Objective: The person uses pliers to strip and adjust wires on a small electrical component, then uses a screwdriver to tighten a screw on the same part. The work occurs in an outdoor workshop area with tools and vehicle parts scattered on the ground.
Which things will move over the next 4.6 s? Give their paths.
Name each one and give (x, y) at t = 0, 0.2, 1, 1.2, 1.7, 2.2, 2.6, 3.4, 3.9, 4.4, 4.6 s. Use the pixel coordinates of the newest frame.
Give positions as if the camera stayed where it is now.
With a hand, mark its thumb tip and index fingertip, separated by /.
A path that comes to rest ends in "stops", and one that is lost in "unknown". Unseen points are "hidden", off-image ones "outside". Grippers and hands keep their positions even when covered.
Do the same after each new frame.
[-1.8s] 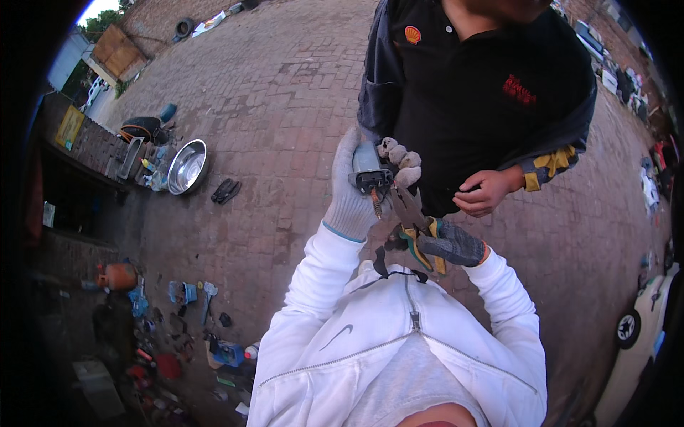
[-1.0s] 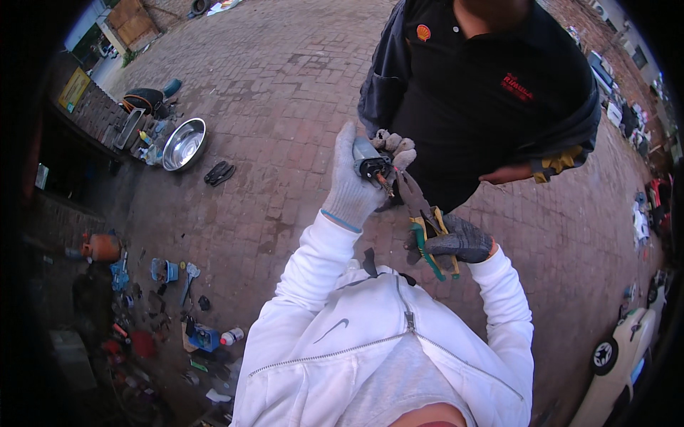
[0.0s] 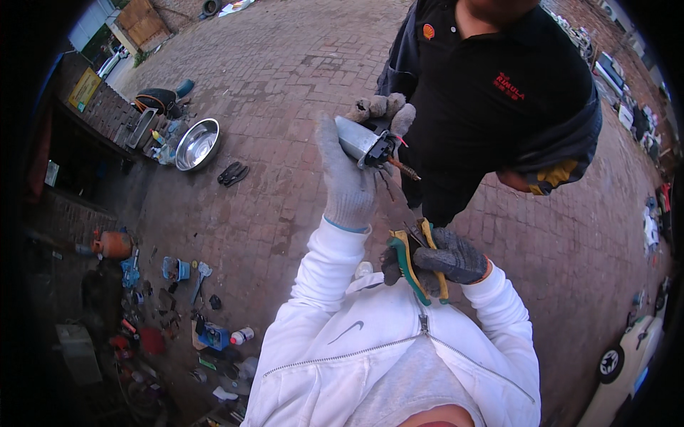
pliers with green and yellow handles: (414, 241) (409, 237) (399, 247) (397, 246) (388, 250) (396, 251) (401, 254) (412, 235) (430, 271) (451, 244) (448, 234)
silver metal motor housing: (356, 138) (359, 133) (376, 133) (382, 136) (390, 145) (389, 146) (395, 150) (390, 144) (327, 122) (337, 144) (333, 149)
motor armature with black end cap: (379, 152) (381, 147) (379, 162) (383, 165) (393, 174) (395, 174) (404, 177) (398, 168) (390, 200) (422, 173) (417, 171)
left hand: (314, 119)/(369, 107) (320, 108)/(382, 104) (347, 101)/(390, 114) (354, 103)/(397, 119) (363, 110)/(404, 133) (355, 110)/(403, 127) (362, 112)/(410, 131) (363, 105)/(401, 128) (296, 99)/(334, 98) (311, 128)/(346, 118) (308, 140)/(345, 123)
right hand: (413, 257)/(394, 247) (415, 254)/(386, 245) (402, 270)/(374, 252) (394, 271)/(376, 253) (384, 273)/(372, 258) (392, 274)/(372, 260) (394, 271)/(374, 260) (397, 260)/(394, 247) (425, 290)/(408, 281) (444, 256)/(437, 259) (444, 247)/(434, 249)

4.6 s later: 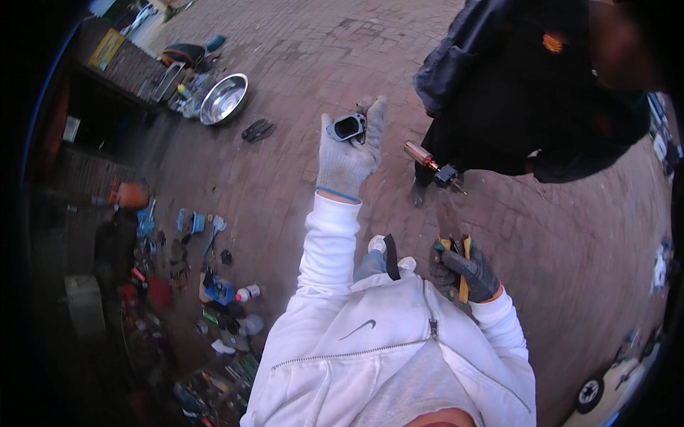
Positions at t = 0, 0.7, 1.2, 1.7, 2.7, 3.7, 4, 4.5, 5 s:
pliers with green and yellow handles: (452, 239) (373, 261) (229, 297) (167, 257) (143, 268) (192, 372) (197, 383) (187, 382) (158, 351)
silver metal motor housing: (346, 127) (289, 205) (240, 283) (220, 281) hidden hidden hidden hidden hidden
motor armature with black end cap: (433, 165) (339, 196) (189, 255) (151, 239) (121, 237) (144, 334) (152, 353) (156, 348) (104, 294)
left hand: (322, 115)/(362, 102) (267, 196)/(287, 196) (227, 275)/(233, 280) (211, 278)/(215, 276) (107, 233)/(110, 225) (125, 348)/(113, 326) (133, 368)/(119, 349) (152, 367)/(133, 356) (116, 324)/(102, 307)
right hand: (444, 253)/(435, 252) (367, 277)/(367, 278) (231, 305)/(238, 307) (169, 265)/(175, 267) (140, 279)/(147, 274) (196, 384)/(184, 362) (201, 390)/(186, 367) (192, 385)/(177, 359) (163, 358)/(149, 326)

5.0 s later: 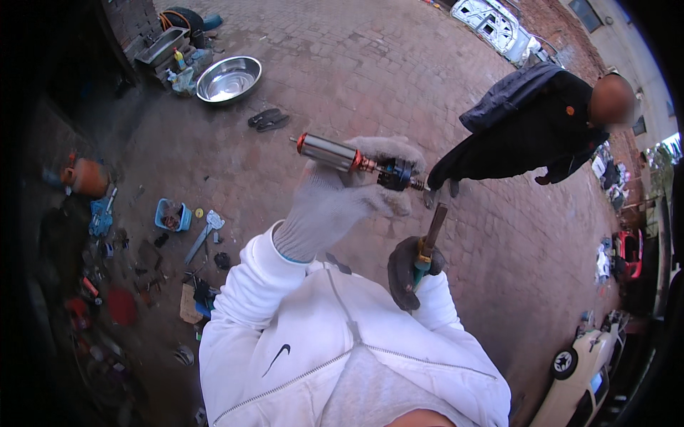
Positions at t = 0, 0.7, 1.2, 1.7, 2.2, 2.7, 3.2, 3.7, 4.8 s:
pliers with green and yellow handles: (426, 250) (411, 223) (427, 192) (368, 191) (361, 187) (359, 181) (358, 175) (359, 179) (346, 190)
motor armature with black end cap: (358, 162) (322, 157) (294, 170) (273, 184) (276, 182) (282, 174) (281, 170) (294, 170) (277, 162)
left hand: (398, 211)/(409, 161) (340, 173)/(352, 163) (334, 198)/(337, 153) (321, 185)/(294, 142) (311, 169)/(291, 142) (309, 161)/(299, 131) (304, 155)/(296, 128) (309, 154)/(302, 126) (311, 164)/(299, 130)
right hand: (428, 262)/(400, 224) (386, 255)/(370, 231) (392, 217)/(393, 193) (354, 206)/(360, 187) (345, 198)/(355, 178) (349, 187)/(352, 168) (348, 184)/(352, 166) (355, 183)/(360, 168) (331, 209)/(327, 192)

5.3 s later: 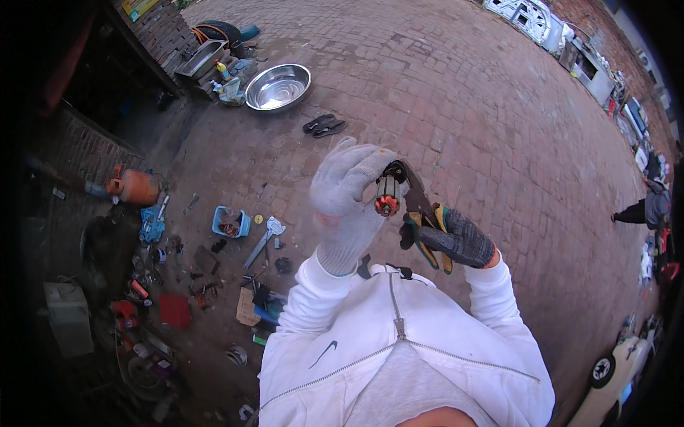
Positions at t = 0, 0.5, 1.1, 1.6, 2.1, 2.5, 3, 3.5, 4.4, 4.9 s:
pliers with green and yellow handles: (423, 217) (421, 218) (414, 216) (421, 219) (415, 223) (439, 222) (453, 221) (384, 188) (295, 96) (215, 117)
motor armature with black end cap: (389, 191) (397, 168) (397, 160) (335, 166) (328, 152) (354, 148) (342, 179) (290, 281) (227, 191) (201, 216)
left hand: (395, 183)/(389, 158) (396, 184)/(388, 153) (395, 177)/(387, 152) (365, 178)/(361, 146) (351, 182)/(371, 146) (372, 175)/(384, 153) (368, 202)/(375, 180) (308, 280)/(304, 273) (244, 187)/(238, 180) (200, 193)/(202, 199)
right hand: (417, 235)/(406, 223) (414, 238)/(400, 224) (412, 242)/(394, 223) (414, 250)/(411, 240) (415, 253)/(416, 239) (441, 246)/(433, 236) (462, 229)/(440, 228) (388, 182)/(377, 190) (293, 94)/(293, 106) (210, 112)/(211, 123)

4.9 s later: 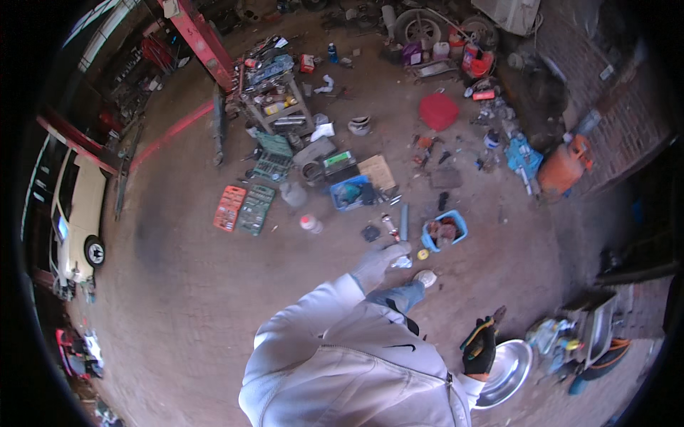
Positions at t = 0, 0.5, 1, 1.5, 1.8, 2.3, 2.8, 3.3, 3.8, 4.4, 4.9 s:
pliers with green and yellow handles: (485, 329) (548, 265) (548, 213) (505, 191) (488, 174) (429, 157) hidden hidden hidden hidden hidden
motor armature with black end cap: (393, 233) (473, 189) (473, 191) (475, 199) (462, 175) (463, 183) (455, 107) (443, 57) (352, 35) (298, 50) (293, 41)
left hand: (411, 252)/(411, 248) (487, 202)/(488, 203) (494, 202)/(485, 194) (487, 200)/(482, 198) (475, 173)/(470, 172) (471, 180)/(467, 179) (471, 107)/(466, 107) (456, 56)/(455, 62) (361, 39)/(351, 39) (305, 46)/(301, 49) (296, 38)/(292, 44)
right hand: (492, 330)/(488, 318) (551, 263)/(544, 260) (549, 212)/(544, 220) (501, 188)/(504, 198) (485, 171)/(491, 181) (438, 160)/(446, 170) (474, 109)/(473, 114) (447, 47)/(436, 42) (354, 34)/(349, 33) (301, 46)/(295, 48) (285, 79)/(286, 81)

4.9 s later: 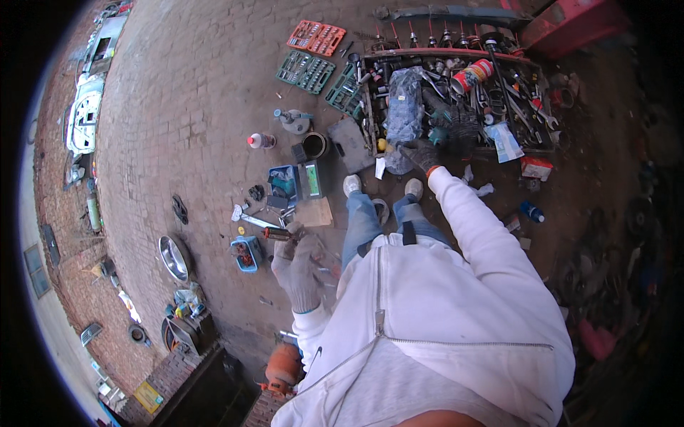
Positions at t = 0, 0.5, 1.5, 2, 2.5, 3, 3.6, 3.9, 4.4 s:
motor armature with black end cap: (283, 235) (256, 182) (346, 163) (358, 165) (356, 183) (358, 188) (355, 193) (351, 195) (342, 212)
teal cordless impact wrench: (438, 121) (438, 121) (438, 121) (438, 121) (439, 127) (444, 129) (494, 129) stops
left hand: (305, 241)/(299, 226) (278, 196)/(278, 183) (370, 170)/(364, 159) (381, 175)/(372, 162) (380, 193)/(375, 184) (383, 197)/(376, 187) (381, 201)/(373, 193) (377, 204)/(369, 195) (367, 216)/(361, 208)
right hand: (397, 149)/(403, 147) (393, 153)/(401, 152) (488, 132)/(494, 131) (464, 146)/(473, 144) (438, 129)/(438, 113) (437, 124)/(441, 101) (491, 120)/(507, 113) (434, 128)/(435, 119) (435, 102)/(433, 98)

